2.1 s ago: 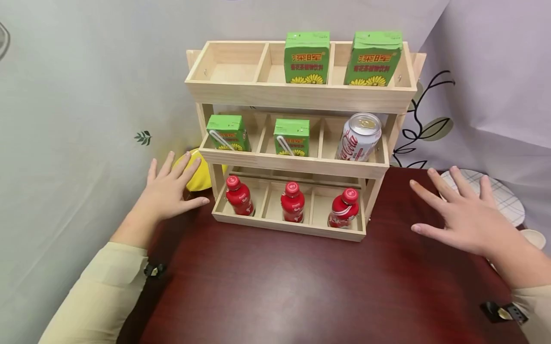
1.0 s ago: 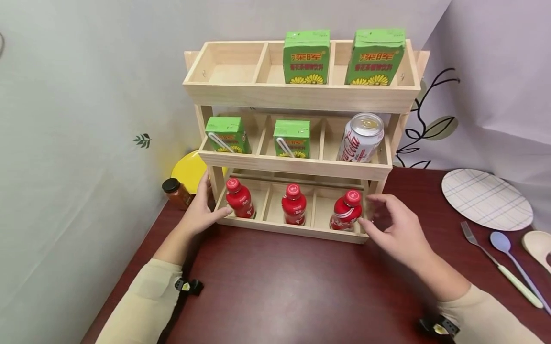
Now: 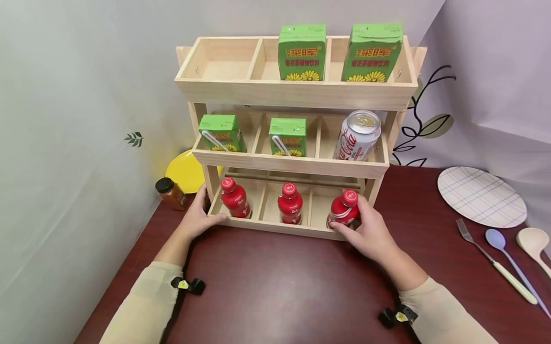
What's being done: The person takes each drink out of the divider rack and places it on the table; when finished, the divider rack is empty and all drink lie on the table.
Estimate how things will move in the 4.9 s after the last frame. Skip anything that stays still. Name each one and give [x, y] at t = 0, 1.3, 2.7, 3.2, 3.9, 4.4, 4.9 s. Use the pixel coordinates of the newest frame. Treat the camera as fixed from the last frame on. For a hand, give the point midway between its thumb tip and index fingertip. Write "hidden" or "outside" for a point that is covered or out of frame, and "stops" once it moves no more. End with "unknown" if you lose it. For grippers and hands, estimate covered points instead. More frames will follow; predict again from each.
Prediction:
red plastic drink bottle: [343, 209] [391, 198] [406, 192] [403, 190] [404, 175] [402, 166] [402, 161]
right hand: [335, 214] [384, 196] [402, 190] [399, 187] [401, 177] [398, 167] [396, 165]

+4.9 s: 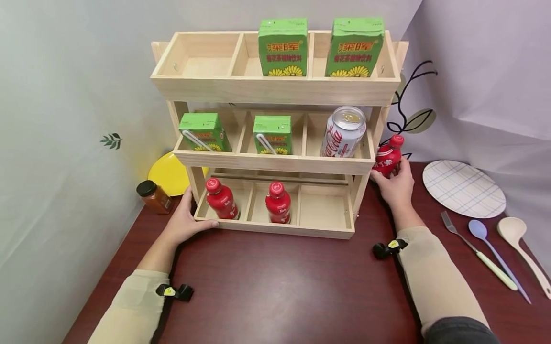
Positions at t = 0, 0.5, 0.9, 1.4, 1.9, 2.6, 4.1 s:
right hand: [382, 161] [380, 156] [377, 159] [378, 160] [383, 156] [378, 164] [382, 214]

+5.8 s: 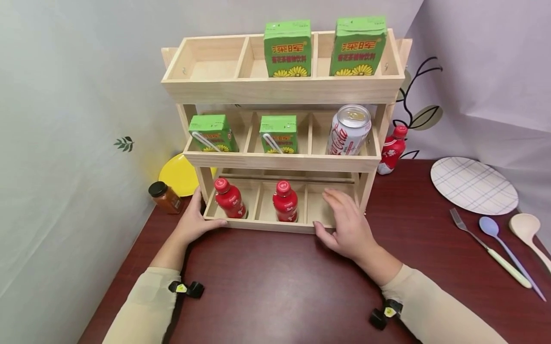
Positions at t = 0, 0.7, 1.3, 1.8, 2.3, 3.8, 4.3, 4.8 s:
red plastic drink bottle: [285, 203] [285, 203] [285, 203] [286, 201] [291, 202] [332, 206] [373, 207] [402, 205]
right hand: [318, 210] [288, 202] [280, 202] [280, 203] [284, 201] [331, 203] [371, 205] [404, 204]

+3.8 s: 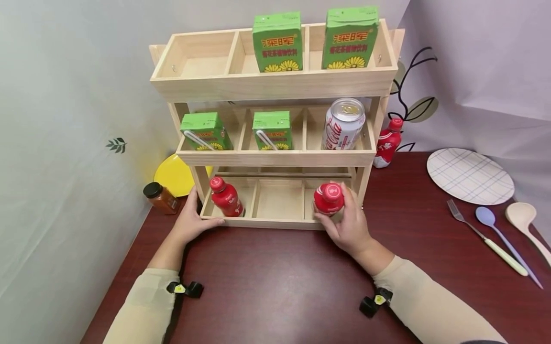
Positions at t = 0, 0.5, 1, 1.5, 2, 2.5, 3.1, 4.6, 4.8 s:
red plastic drink bottle: [328, 202] [370, 202] [400, 199] [415, 195] [417, 193] [416, 189] [417, 180] [415, 152] [414, 149]
right hand: [327, 199] [368, 200] [401, 198] [417, 193] [419, 193] [418, 189] [418, 179] [419, 151] [418, 149]

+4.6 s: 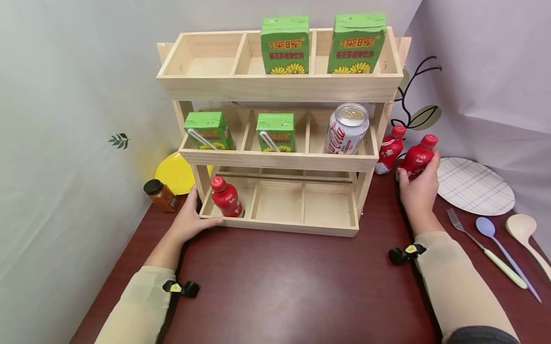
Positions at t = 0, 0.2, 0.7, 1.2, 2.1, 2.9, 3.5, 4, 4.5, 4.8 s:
right hand: [421, 158] [419, 156] [416, 153] [417, 158] [420, 163] [403, 177] [392, 200] [374, 212] [346, 229] [341, 228]

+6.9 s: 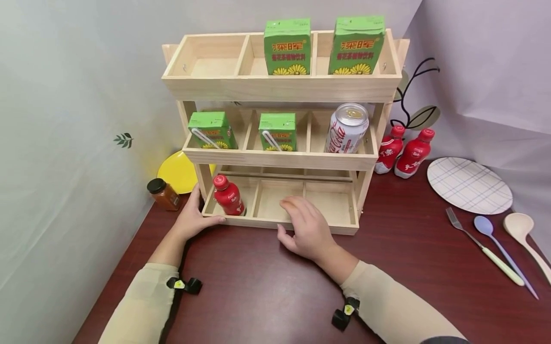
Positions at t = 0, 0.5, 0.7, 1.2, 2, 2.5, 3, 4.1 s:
red plastic drink bottle: [228, 196] [228, 196] [228, 196] [228, 196] [228, 195] [229, 200] [234, 201] [251, 215]
right hand: [278, 216] [255, 213] [243, 214] [228, 202] [226, 199] [227, 202] [230, 202] [247, 215]

